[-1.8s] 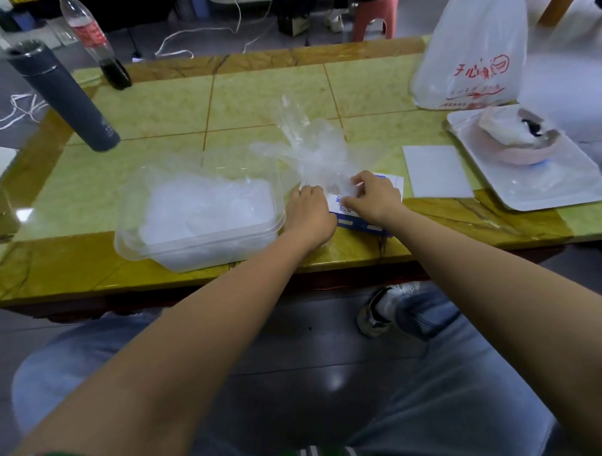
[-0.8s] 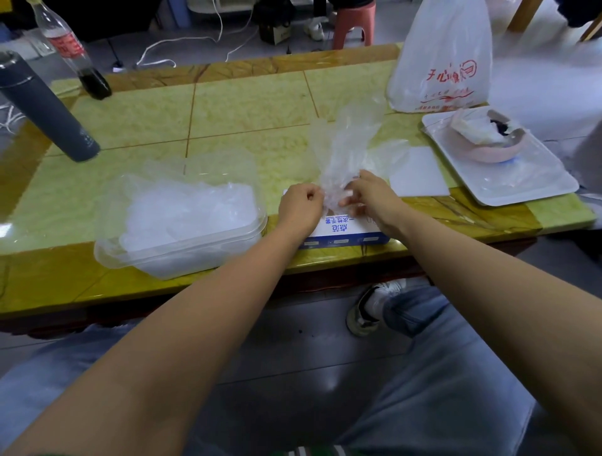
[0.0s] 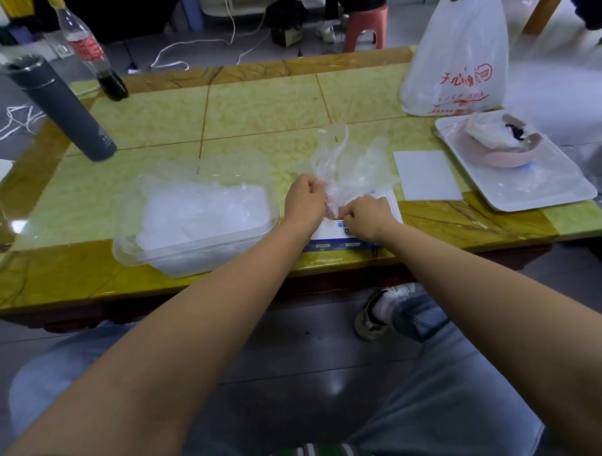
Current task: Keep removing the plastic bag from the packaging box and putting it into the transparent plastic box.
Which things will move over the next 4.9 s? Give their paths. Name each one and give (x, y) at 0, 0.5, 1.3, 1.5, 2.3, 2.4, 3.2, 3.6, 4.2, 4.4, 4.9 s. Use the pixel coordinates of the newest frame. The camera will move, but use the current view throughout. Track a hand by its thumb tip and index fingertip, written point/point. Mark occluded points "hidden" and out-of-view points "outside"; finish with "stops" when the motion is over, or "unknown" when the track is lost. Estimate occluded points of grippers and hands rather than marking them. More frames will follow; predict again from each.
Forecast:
clear plastic glove: (346, 171) (342, 169) (365, 190) (364, 200) (347, 184) (350, 183) (361, 212) (361, 214) (356, 196) (359, 195) (356, 213)
left hand: (315, 183)/(320, 191) (330, 172)/(344, 195) (340, 214)/(336, 211) (346, 211)/(327, 198) (317, 181)/(327, 199) (323, 182)/(329, 189) (332, 221)/(325, 202) (356, 218)/(350, 220) (329, 187)/(327, 194) (336, 192)/(334, 199) (351, 199)/(334, 192)
right hand: (351, 211)/(339, 226) (338, 192)/(347, 200) (401, 216)/(407, 208) (406, 205)/(401, 207) (364, 185)/(359, 193) (376, 162)/(364, 183) (395, 223)/(389, 207) (368, 213)/(372, 204) (366, 212)/(391, 194) (386, 175)/(411, 163) (382, 187)/(367, 191)

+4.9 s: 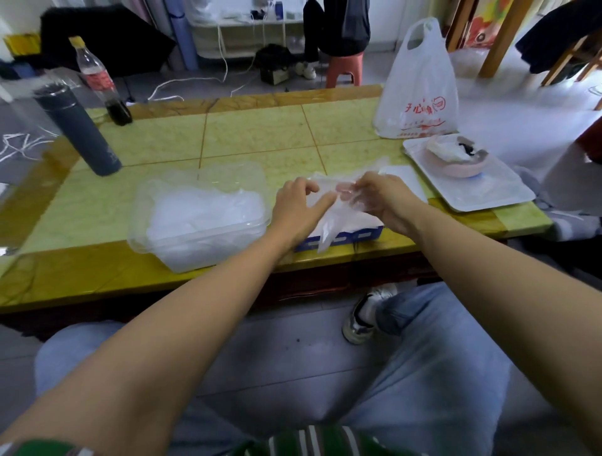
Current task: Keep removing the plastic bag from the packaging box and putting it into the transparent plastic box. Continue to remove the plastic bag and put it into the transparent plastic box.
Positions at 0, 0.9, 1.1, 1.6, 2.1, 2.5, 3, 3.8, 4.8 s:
clear plastic glove: (337, 207) (205, 188) (199, 186) (200, 214) (220, 221) (216, 214) hidden hidden hidden
clear plastic glove: hidden hidden hidden (328, 193) (328, 193) (328, 193) (328, 193) (328, 204) (319, 245)
left hand: (332, 194)/(318, 191) (176, 187)/(175, 200) (187, 194)/(188, 204) (205, 181)/(205, 187) (207, 223)/(194, 229) (198, 212)/(191, 221) (306, 182)/(303, 188) (317, 216)/(316, 219) (299, 230)/(295, 250)
right hand: (357, 185)/(345, 189) (255, 164)/(258, 160) (232, 157)/(227, 157) (221, 223)/(213, 218) (239, 230)/(247, 232) (235, 213)/(238, 215) (326, 187)/(317, 192) (345, 197)/(352, 222) (334, 234)/(333, 230)

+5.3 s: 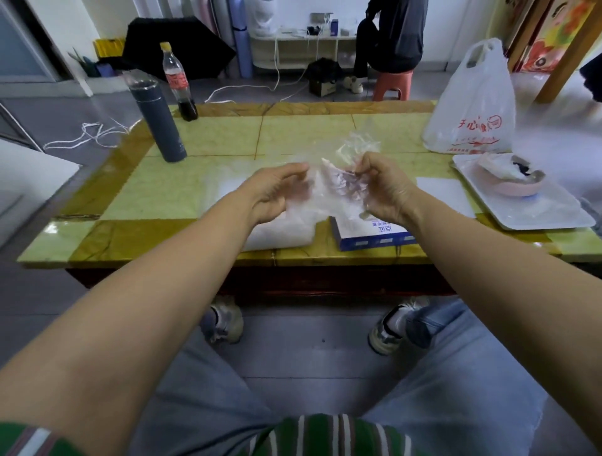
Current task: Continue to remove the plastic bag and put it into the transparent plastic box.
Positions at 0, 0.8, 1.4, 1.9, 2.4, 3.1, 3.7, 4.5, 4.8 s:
clear plastic glove: (329, 183) (276, 187) (269, 209) (273, 210) (275, 202) hidden hidden hidden hidden
clear plastic glove: hidden (371, 187) (371, 187) (371, 187) (371, 187) (380, 197) (380, 196) (377, 212) (317, 189)
left hand: (311, 169)/(311, 169) (252, 184)/(248, 161) (263, 162)/(270, 157) (253, 218)/(246, 222) (250, 188)/(250, 191) (384, 218)/(366, 208) (366, 195)/(371, 203) (368, 187)/(366, 187) (288, 164)/(294, 168)
right hand: (353, 175)/(356, 174) (299, 176)/(309, 152) (285, 212)/(285, 211) (294, 219)/(294, 219) (291, 182)/(282, 181) (399, 217)/(398, 206) (392, 186)/(388, 202) (401, 201)/(399, 203) (352, 169)/(351, 172)

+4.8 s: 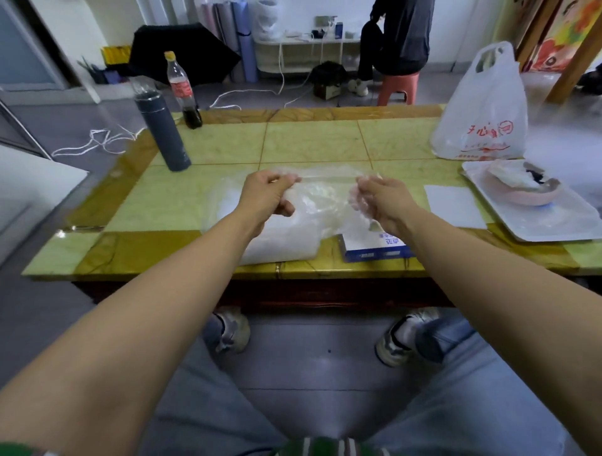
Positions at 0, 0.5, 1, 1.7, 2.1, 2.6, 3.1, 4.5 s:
clear plastic glove: (322, 202) (276, 211) (268, 208) (276, 224) (273, 215) hidden hidden hidden
clear plastic glove: hidden hidden (376, 207) (376, 207) (376, 207) (376, 207) (375, 208) (378, 222)
blue and white cardboard glove box: (374, 237) (374, 237) (374, 237) (374, 237) (374, 237) (374, 237) (382, 235) (385, 230)
left hand: (292, 178)/(298, 181) (228, 186)/(237, 199) (249, 190)/(237, 186) (256, 217)/(249, 222) (258, 211)/(251, 221) (365, 198)/(367, 206) (359, 224)/(364, 229) (382, 230)/(373, 233)
right hand: (358, 181)/(357, 184) (306, 174)/(309, 168) (287, 209)/(281, 205) (294, 224)/(296, 225) (286, 207)/(288, 210) (395, 201)/(390, 208) (383, 226)/(400, 223) (395, 218)/(389, 223)

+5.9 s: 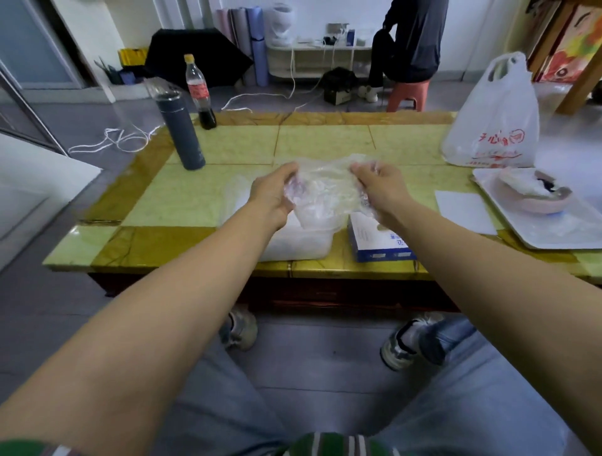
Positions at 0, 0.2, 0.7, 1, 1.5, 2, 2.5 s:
clear plastic glove: (325, 191) (290, 187) (291, 197) (283, 194) (281, 217) (288, 221) (288, 210)
left hand: (302, 165)/(302, 171) (258, 160)/(257, 169) (253, 189)/(254, 198) (266, 194)/(260, 193) (291, 209)/(279, 216) (273, 225)/(265, 230) (272, 212)/(268, 215)
right hand: (352, 168)/(357, 180) (321, 165)/(322, 176) (327, 174)/(328, 171) (305, 184)/(300, 190) (295, 225)/(296, 224) (306, 234)/(307, 232) (303, 196)/(292, 198)

